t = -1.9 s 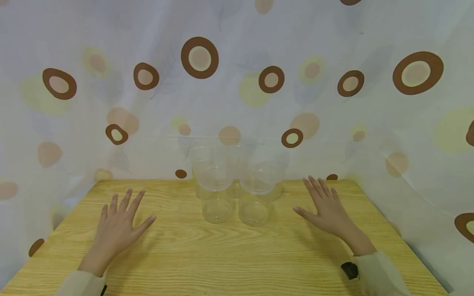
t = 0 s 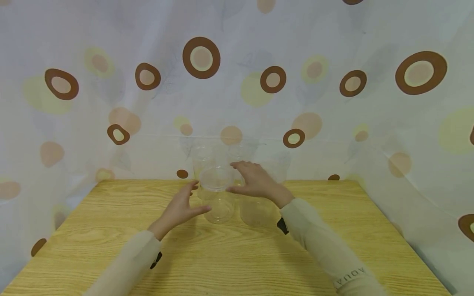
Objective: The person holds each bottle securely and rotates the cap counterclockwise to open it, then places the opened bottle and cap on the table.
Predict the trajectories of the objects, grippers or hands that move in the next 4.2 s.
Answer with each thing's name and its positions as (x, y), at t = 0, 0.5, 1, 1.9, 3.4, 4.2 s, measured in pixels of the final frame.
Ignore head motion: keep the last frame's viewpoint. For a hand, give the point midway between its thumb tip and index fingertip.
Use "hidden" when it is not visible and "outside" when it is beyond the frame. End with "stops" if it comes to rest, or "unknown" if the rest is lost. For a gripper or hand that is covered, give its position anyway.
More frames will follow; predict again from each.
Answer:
clear plastic jar: (218, 197) (218, 197) (219, 198) (219, 201) (225, 206) (223, 208)
left hand: (212, 192) (216, 191) (218, 190) (218, 190) (225, 194) (224, 198)

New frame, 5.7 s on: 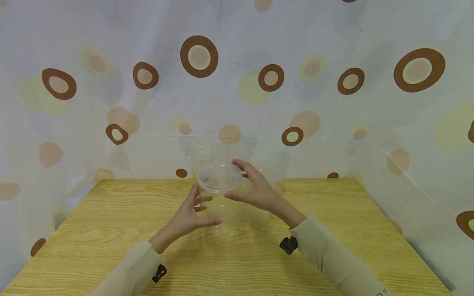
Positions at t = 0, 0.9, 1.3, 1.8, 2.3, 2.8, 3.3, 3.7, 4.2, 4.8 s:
clear plastic jar: (221, 207) (223, 213) (222, 209) (223, 211) (224, 215) (222, 210) (223, 211) (226, 216) stops
translucent round screw lid: (220, 178) (224, 184) (222, 180) (224, 181) (225, 186) (222, 180) (224, 181) (226, 187) (224, 182) (226, 186)

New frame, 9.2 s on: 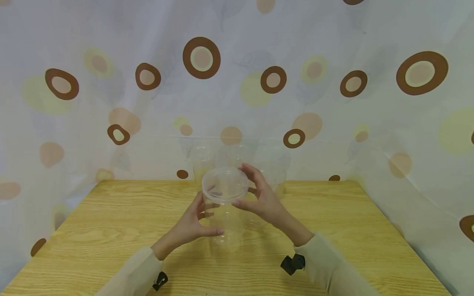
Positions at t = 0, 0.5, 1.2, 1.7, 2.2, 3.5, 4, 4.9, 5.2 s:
clear plastic jar: (225, 216) (227, 217) (225, 217) (225, 218) (225, 220) (204, 210) (179, 202) (149, 196) (148, 197)
translucent round screw lid: (225, 185) (227, 186) (225, 186) (226, 187) (227, 189) (265, 172) (302, 171) (322, 192) (323, 203)
left hand: (224, 204) (225, 206) (224, 205) (223, 205) (223, 208) (205, 200) (181, 193) (152, 190) (149, 191)
right hand: (242, 181) (239, 182) (242, 180) (239, 184) (239, 183) (275, 168) (310, 167) (324, 186) (322, 193)

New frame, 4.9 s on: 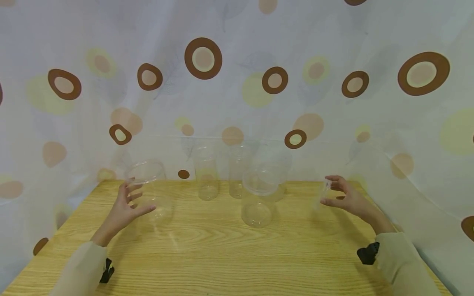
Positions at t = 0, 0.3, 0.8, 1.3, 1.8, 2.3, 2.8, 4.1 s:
translucent round screw lid: (323, 192) (324, 203) (328, 212) (329, 218) stops
left hand: (153, 190) (151, 191) (152, 193) (150, 194) (150, 195) (149, 195) (141, 181) (206, 186)
right hand: (326, 186) (324, 193) (321, 203) (318, 212) (319, 214) (321, 212) (322, 195) (295, 186)

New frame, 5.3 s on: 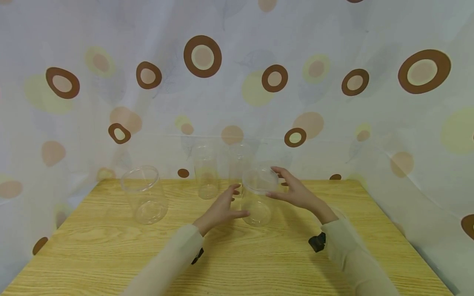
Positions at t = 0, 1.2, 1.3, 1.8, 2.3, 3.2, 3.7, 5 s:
clear plastic jar: (258, 199) (257, 201) (256, 202) (251, 206) (246, 210) (244, 213) (244, 214) (242, 217)
translucent round screw lid: (261, 180) (259, 181) (259, 181) (256, 183) (249, 186) (247, 187) (248, 188) (246, 191)
left hand: (250, 195) (255, 194) (254, 194) (250, 197) (248, 199) (245, 201) stops
right hand: (273, 179) (270, 180) (270, 180) (268, 181) (261, 183) (257, 185) stops

